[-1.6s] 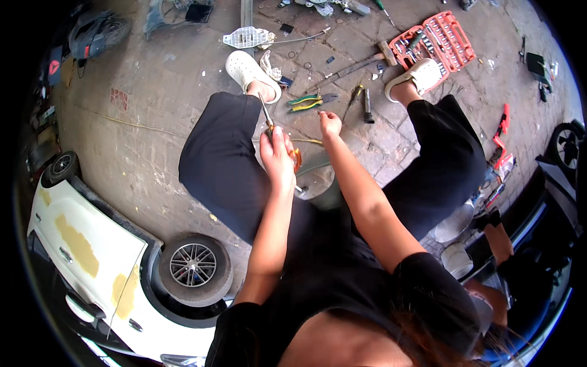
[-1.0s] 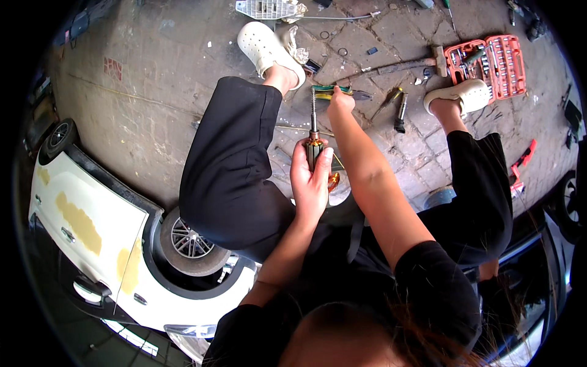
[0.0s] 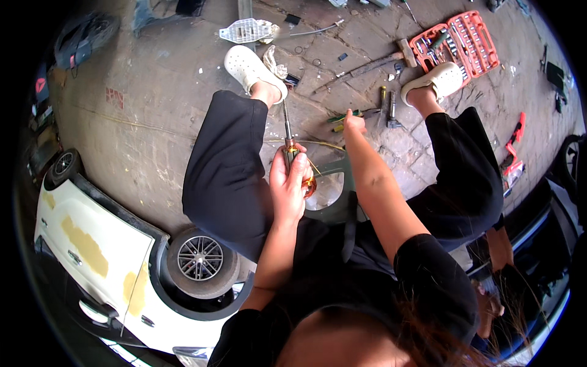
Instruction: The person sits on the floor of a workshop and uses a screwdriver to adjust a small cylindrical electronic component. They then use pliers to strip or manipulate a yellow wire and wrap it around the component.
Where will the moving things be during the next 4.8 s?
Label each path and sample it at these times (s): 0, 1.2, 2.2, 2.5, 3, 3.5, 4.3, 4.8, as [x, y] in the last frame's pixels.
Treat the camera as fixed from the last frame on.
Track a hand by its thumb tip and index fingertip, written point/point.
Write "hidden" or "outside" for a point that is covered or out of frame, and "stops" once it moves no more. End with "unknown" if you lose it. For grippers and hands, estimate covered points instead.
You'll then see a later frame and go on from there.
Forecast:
motor armature with worm shaft: [291, 153] [323, 241] [329, 280] [335, 275] [339, 280] [341, 286] [322, 238] [298, 202]
coil of copper wire: [309, 186] [328, 267] [328, 285] [329, 286] [333, 290] [333, 292] [322, 253] [314, 217]
green and yellow pliers: [350, 118] [370, 271] [362, 308] [368, 290] [369, 283] [371, 279] [363, 147] [343, 169]
left hand: [303, 155]/[302, 150] [319, 244]/[331, 231] [329, 278]/[326, 258] [332, 279]/[336, 257] [335, 283]/[341, 262] [338, 287]/[340, 266] [304, 231]/[335, 224] [285, 192]/[313, 188]
right hand: [345, 110]/[352, 122] [373, 262]/[378, 259] [360, 298]/[365, 291] [365, 283]/[370, 279] [366, 282]/[369, 277] [366, 285]/[373, 280] [349, 156]/[361, 161] [347, 159]/[344, 150]

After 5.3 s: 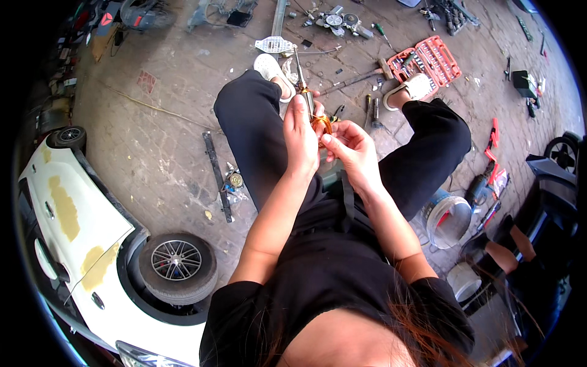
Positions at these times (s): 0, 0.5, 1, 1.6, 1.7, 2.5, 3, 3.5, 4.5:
motor armature with worm shaft: [305, 97] [326, 107] [317, 98] [325, 108] stops
coil of copper wire: [322, 126] [346, 138] [377, 119] [380, 125] [382, 124] [379, 136] [371, 126] [369, 115] [363, 115]
left hand: [297, 96]/[316, 95] [327, 112]/[335, 102] [318, 104]/[319, 108] [366, 100]/[377, 90] [369, 109]/[377, 100] [368, 134]/[374, 134] [365, 137]/[365, 127] [362, 133]/[361, 127] [353, 110]/[362, 115]
right hand: [325, 138]/[327, 130] [351, 144]/[350, 139] [379, 123]/[381, 129] [383, 127]/[386, 132] [385, 127]/[387, 133] [374, 142]/[375, 135] [371, 126]/[365, 125] [366, 116]/[361, 115] [363, 116]/[357, 115]

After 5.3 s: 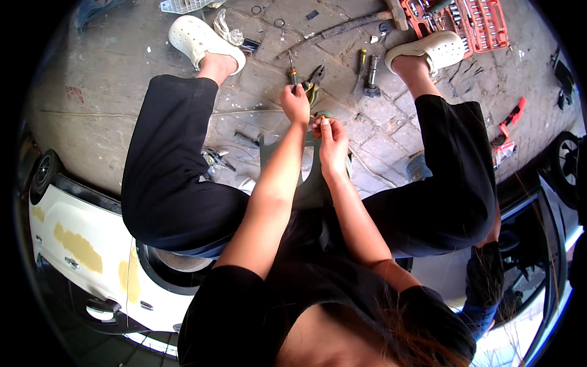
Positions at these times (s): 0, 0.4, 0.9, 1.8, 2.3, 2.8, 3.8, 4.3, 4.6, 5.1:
motor armature with worm shaft: [293, 78] [294, 76] [294, 76] [294, 77] [319, 117] [319, 151] [315, 332] [309, 344] stops
coil of copper wire: [323, 119] [324, 112] [310, 113] [307, 138] [304, 170] [294, 200] [289, 312] [289, 339] stops
bent screwdriver with black and yellow handle: [361, 62] [361, 62] [361, 62] [361, 62] [361, 62] [362, 56] [396, 333] [364, 355] [356, 358] [357, 359]
left hand: [302, 83]/[300, 86] [319, 83]/[332, 101] [304, 86]/[314, 102] [298, 79]/[294, 77] [311, 125]/[328, 104] [315, 163]/[323, 126] [318, 341]/[314, 319] [316, 345]/[306, 341] [316, 346]/[306, 348] [315, 342]/[304, 355]
right hand: [326, 118]/[317, 121] [325, 113]/[322, 116] [310, 118]/[308, 116] [297, 97]/[322, 98] [306, 89]/[319, 90] [354, 64]/[368, 62] [437, 307]/[430, 297] [406, 337]/[392, 329] [394, 341]/[386, 331] [396, 341]/[387, 333]

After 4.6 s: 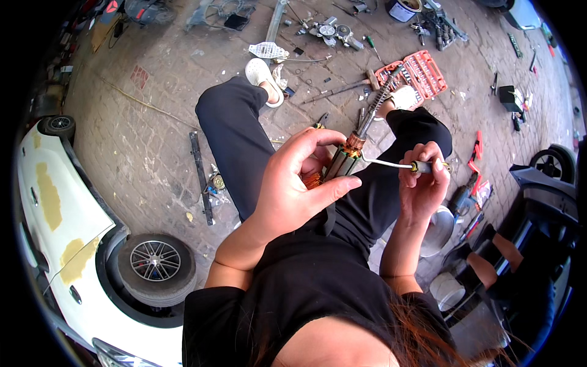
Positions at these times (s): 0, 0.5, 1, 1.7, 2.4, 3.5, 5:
left hand: [354, 183]/[343, 144] [351, 181]/[343, 144] [348, 176]/[342, 141] [344, 171]/[340, 141] [345, 169]/[338, 139] unknown

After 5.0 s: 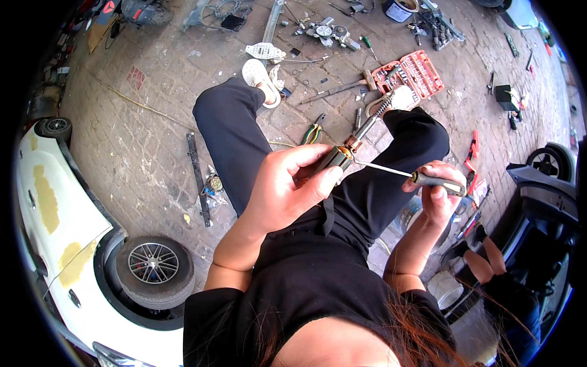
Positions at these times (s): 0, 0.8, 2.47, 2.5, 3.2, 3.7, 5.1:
motor armature with worm shaft: [338, 159] [336, 149] [321, 126] [319, 126] [326, 114] [321, 113] [322, 86]
coil of copper wire: hidden [314, 204] [310, 186] [309, 184] [318, 170] [302, 140] [312, 136]
bent screwdriver with black and yellow handle: [417, 177] [427, 180] [374, 162] [373, 159] [387, 125] hidden [317, 109]
left hand: [338, 175]/[340, 161] [330, 153]/[348, 151] [314, 128]/[331, 141] [313, 125]/[330, 139] [315, 111]/[341, 122] [327, 124]/[322, 111] [316, 100]/[326, 107]
right hand: [435, 192]/[422, 166] [445, 200]/[436, 172] [383, 182]/[379, 162] [382, 179]/[378, 160] [397, 133]/[387, 120] [334, 123]/[342, 110] [338, 101]/[337, 102]

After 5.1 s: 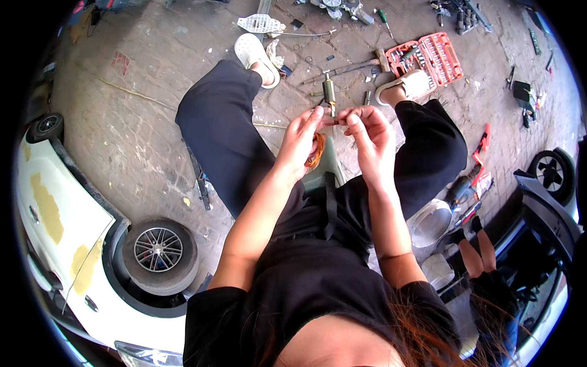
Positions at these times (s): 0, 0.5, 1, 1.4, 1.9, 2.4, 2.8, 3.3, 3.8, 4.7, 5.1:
motor armature with worm shaft: [329, 92] [340, 99] [317, 90] [322, 107] hidden hidden hidden hidden hidden hidden hidden
coil of copper wire: [315, 151] [322, 164] [324, 164] [326, 163] [325, 160] [330, 161] [329, 165] [331, 165] [332, 147] [329, 158] hidden
left hand: [321, 109]/[333, 114] [340, 132]/[347, 126] [350, 140]/[351, 139] [336, 128]/[345, 131] [332, 126]/[339, 129] [333, 126]/[338, 128] [338, 126]/[344, 127] [341, 127]/[346, 129] [334, 120]/[340, 121] [335, 124]/[343, 130] [329, 124]/[337, 129]
right hand: [349, 117]/[348, 117] [359, 134]/[357, 136] [379, 139]/[375, 142] [345, 164]/[348, 149] [327, 160]/[328, 150] [325, 172]/[329, 168] [336, 164]/[328, 162] [343, 153]/[334, 157] [345, 137]/[332, 136] [341, 142]/[332, 137] [337, 142]/[329, 145]

